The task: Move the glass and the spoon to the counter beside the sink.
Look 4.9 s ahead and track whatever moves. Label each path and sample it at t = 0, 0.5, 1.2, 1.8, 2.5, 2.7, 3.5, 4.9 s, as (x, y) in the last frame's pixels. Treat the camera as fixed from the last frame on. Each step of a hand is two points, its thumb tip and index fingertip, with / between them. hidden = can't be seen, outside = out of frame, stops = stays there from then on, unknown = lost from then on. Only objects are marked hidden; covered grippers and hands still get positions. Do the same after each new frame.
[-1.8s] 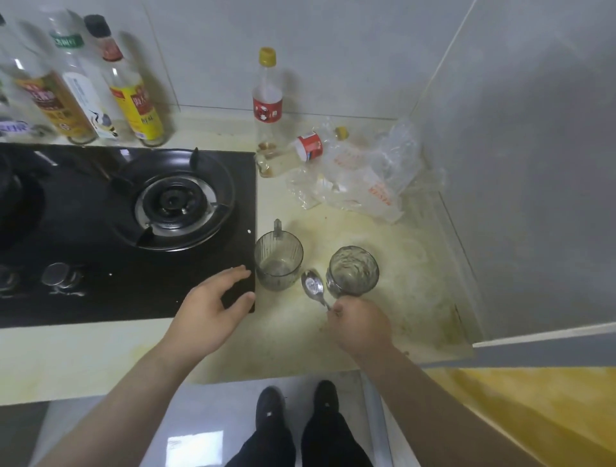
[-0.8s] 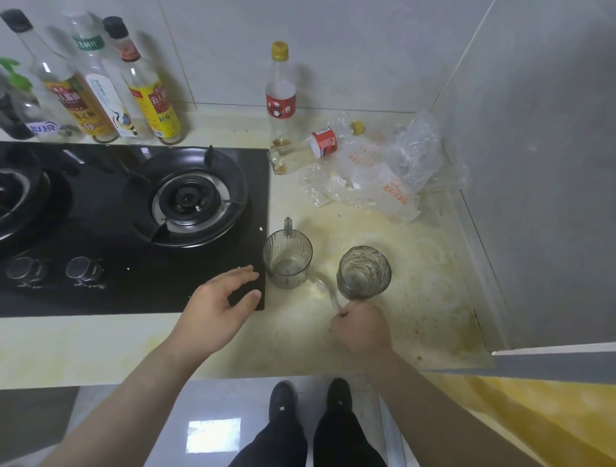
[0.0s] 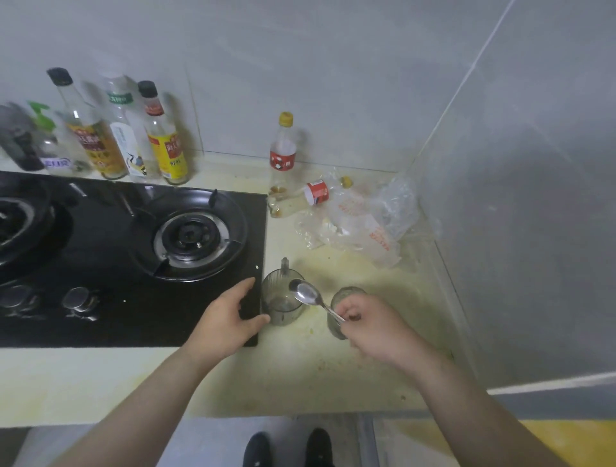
metal spoon: (321, 303) (297, 292) (291, 280) (293, 280) (293, 277) (293, 269) outside hidden
ribbed gray glass mug: (283, 297) (283, 297) (285, 296) (284, 295) (283, 291) (283, 288) outside hidden
textured glass tumbler: (345, 310) (345, 310) (345, 310) (352, 310) (354, 310) (363, 299) (252, 366) hidden
left hand: (267, 318)/(251, 277) (269, 316)/(262, 276) (276, 319)/(276, 290) (294, 324)/(280, 273) (298, 318)/(279, 274) (299, 316)/(281, 269) outside unknown
right hand: (349, 323)/(335, 321) (322, 287)/(310, 289) (295, 266)/(304, 262) (339, 328)/(364, 281) (341, 334)/(359, 291) (349, 327)/(367, 282) (255, 415)/(241, 347) unknown

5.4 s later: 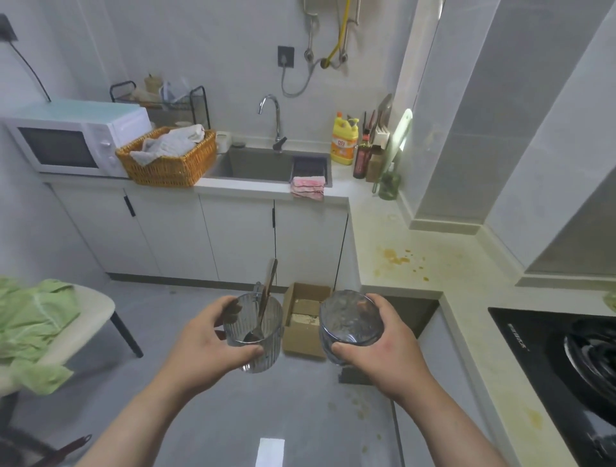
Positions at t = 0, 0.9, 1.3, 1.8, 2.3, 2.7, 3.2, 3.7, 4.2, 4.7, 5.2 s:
metal spoon: (263, 307) (234, 206) (224, 185) (262, 168) (301, 161) (334, 153) (358, 151) (381, 172) (392, 181) stops
ribbed gray glass mug: (254, 330) (231, 237) (227, 216) (258, 198) (295, 188) (328, 179) (356, 178) (378, 198) (389, 206) stops
textured glass tumbler: (350, 324) (290, 222) (276, 201) (303, 186) (335, 174) (361, 173) (374, 179) (388, 202) (397, 211) stops
left hand: (259, 351)/(244, 300) (230, 231)/(218, 204) (222, 206)/(215, 183) (258, 186)/(254, 167) (296, 174)/(294, 159) (325, 163)/(329, 149) (345, 160)/(356, 147) (369, 181)/(377, 171) (383, 190)/(389, 181) stops
right hand: (331, 352)/(356, 295) (273, 227)/(293, 196) (255, 201)/(275, 180) (287, 183)/(305, 168) (323, 171)/(338, 155) (347, 166)/(370, 155) (356, 165)/(382, 163) (373, 185)/(398, 190) (383, 197)/(400, 197) stops

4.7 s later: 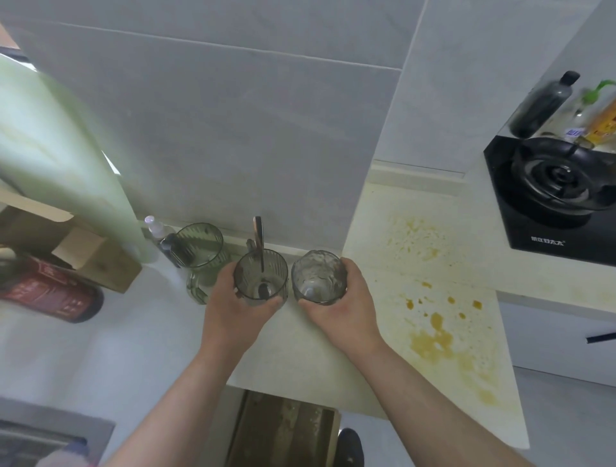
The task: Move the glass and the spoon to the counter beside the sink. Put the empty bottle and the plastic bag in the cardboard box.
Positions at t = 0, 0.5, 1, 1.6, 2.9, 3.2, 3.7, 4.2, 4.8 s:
left hand: (283, 298)/(255, 266) (283, 300)/(251, 265) (285, 301)/(232, 260) (295, 387)/(296, 374) unknown
right hand: (297, 301)/(327, 260) (296, 303)/(323, 265) (304, 311)/(342, 259) (418, 407)/(419, 383) unknown

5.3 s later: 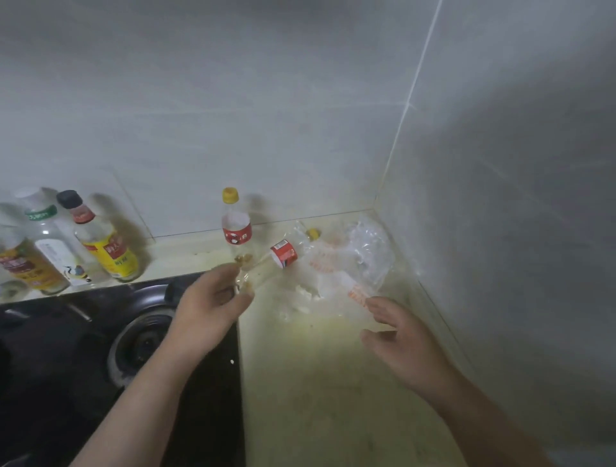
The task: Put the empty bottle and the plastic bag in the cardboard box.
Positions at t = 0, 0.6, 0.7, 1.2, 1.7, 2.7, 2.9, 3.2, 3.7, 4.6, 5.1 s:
empty plastic bottle with red label and yellow cap: (238, 232) (238, 232) (238, 232) (238, 226) (211, 224) hidden hidden hidden hidden hidden hidden
clear plastic bag with orange print: (325, 284) (325, 284) (325, 284) (319, 281) (334, 271) outside hidden hidden hidden hidden hidden
left hand: (252, 291)/(244, 265) (257, 230)/(209, 203) (260, 228)/(213, 200) (249, 221)/(227, 206) (227, 223)/(199, 198) unknown
right hand: (359, 332)/(362, 302) (333, 318)/(332, 268) (331, 317)/(328, 271) (335, 284)/(335, 282) (349, 270)/(350, 248) outside unknown

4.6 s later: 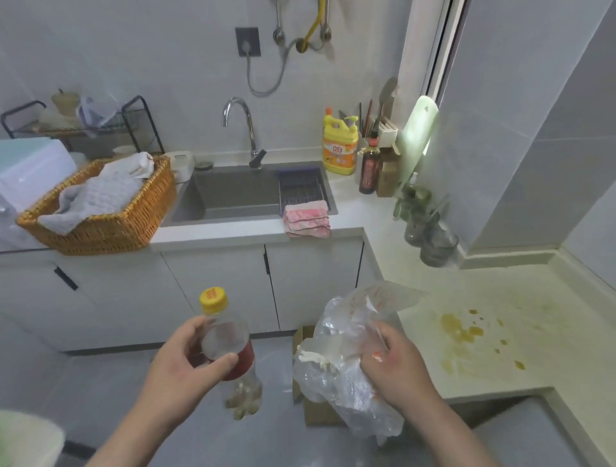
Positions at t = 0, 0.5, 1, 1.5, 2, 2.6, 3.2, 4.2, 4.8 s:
empty plastic bottle with red label and yellow cap: (231, 354) (271, 270) (275, 268) (301, 318) (311, 348) (318, 363) (317, 366) (313, 351) (313, 351)
clear plastic bag with orange print: (351, 361) (348, 295) (322, 289) (327, 324) (331, 351) (331, 360) (327, 354) stops
left hand: (237, 364)/(224, 324) (275, 269)/(269, 252) (275, 269)/(275, 251) (304, 312)/(301, 308) (315, 339)/(311, 340) (320, 355)/(317, 355) (317, 359)/(317, 359) (310, 303)/(312, 300) (318, 241)/(327, 236)
right hand: (367, 353)/(357, 341) (359, 299)/(352, 280) (333, 293)/(330, 290) (331, 332)/(330, 324) (336, 357)/(333, 349) (330, 367)/(331, 357) (334, 360)/(333, 353) (325, 300)/(332, 301) (355, 262)/(364, 256)

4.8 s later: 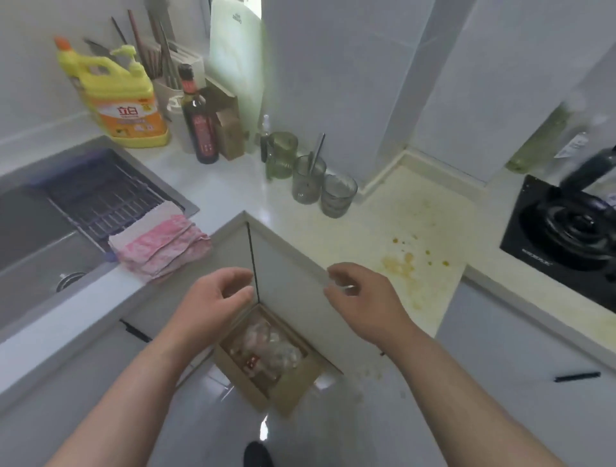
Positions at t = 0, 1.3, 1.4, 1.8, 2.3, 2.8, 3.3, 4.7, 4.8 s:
left hand: (253, 291)/(257, 275) outside outside outside outside outside outside outside outside
right hand: (325, 289)/(324, 271) outside outside outside outside outside outside outside outside

